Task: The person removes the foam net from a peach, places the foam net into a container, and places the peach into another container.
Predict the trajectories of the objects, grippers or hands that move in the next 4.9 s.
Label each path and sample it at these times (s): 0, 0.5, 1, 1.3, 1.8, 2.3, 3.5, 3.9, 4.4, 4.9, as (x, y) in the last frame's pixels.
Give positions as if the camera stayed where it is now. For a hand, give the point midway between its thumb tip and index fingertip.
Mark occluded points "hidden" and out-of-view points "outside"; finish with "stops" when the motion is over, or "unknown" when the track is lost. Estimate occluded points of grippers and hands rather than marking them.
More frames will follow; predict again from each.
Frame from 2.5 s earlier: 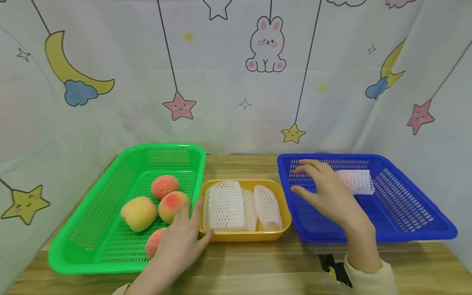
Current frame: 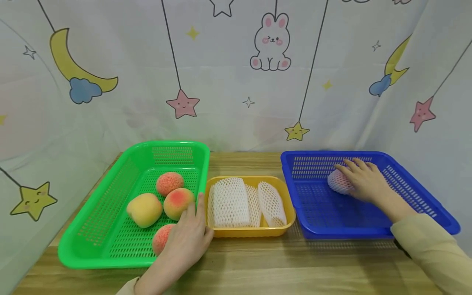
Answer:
pink and cream peach: (342, 181) (343, 181) (345, 183) (345, 183) (347, 186) (348, 188) (344, 188) (343, 188) (332, 190) (315, 197)
white foam net: (345, 181) (345, 181) (347, 183) (347, 183) (347, 186) (348, 188) (345, 188) (343, 188) (332, 190) (315, 197)
left hand: (202, 208) (202, 208) (202, 208) (202, 208) (202, 209) (203, 208) (205, 207) (208, 206) (218, 208) (225, 209)
right hand: (335, 178) (338, 180) (342, 183) (343, 185) (344, 187) (344, 188) (342, 190) (339, 189) (327, 190) (307, 197)

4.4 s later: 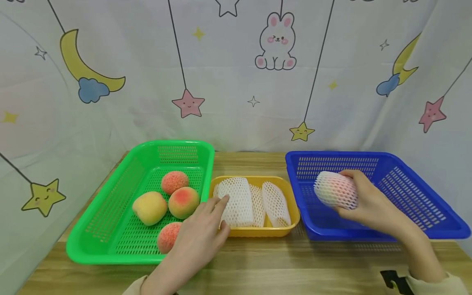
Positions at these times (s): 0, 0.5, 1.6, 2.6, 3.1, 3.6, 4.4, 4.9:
pink and cream peach: (337, 191) (319, 198) (270, 219) (261, 222) (255, 218) (253, 218) (247, 215) (243, 214)
white foam net: (337, 191) (320, 198) (272, 218) (266, 224) (265, 221) (265, 220) (273, 216) (279, 210)
left hand: (222, 207) (229, 208) (244, 213) (249, 227) (246, 222) (244, 221) (242, 216) (238, 215)
right hand: (332, 190) (312, 197) (269, 218) (261, 221) (274, 218) (282, 219) (294, 213) (299, 206)

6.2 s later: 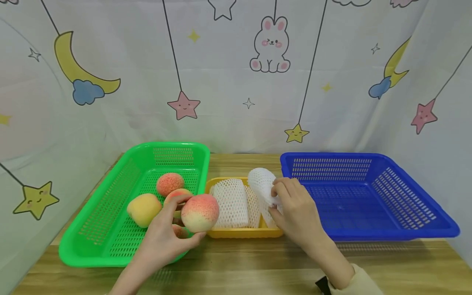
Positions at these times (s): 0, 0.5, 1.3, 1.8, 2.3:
pink and cream peach: (200, 213) (171, 213) (132, 221) (126, 229) hidden
left hand: (197, 215) (169, 212) (133, 220) (127, 225) unknown
right hand: (271, 198) (261, 199) (245, 215) (245, 221) unknown

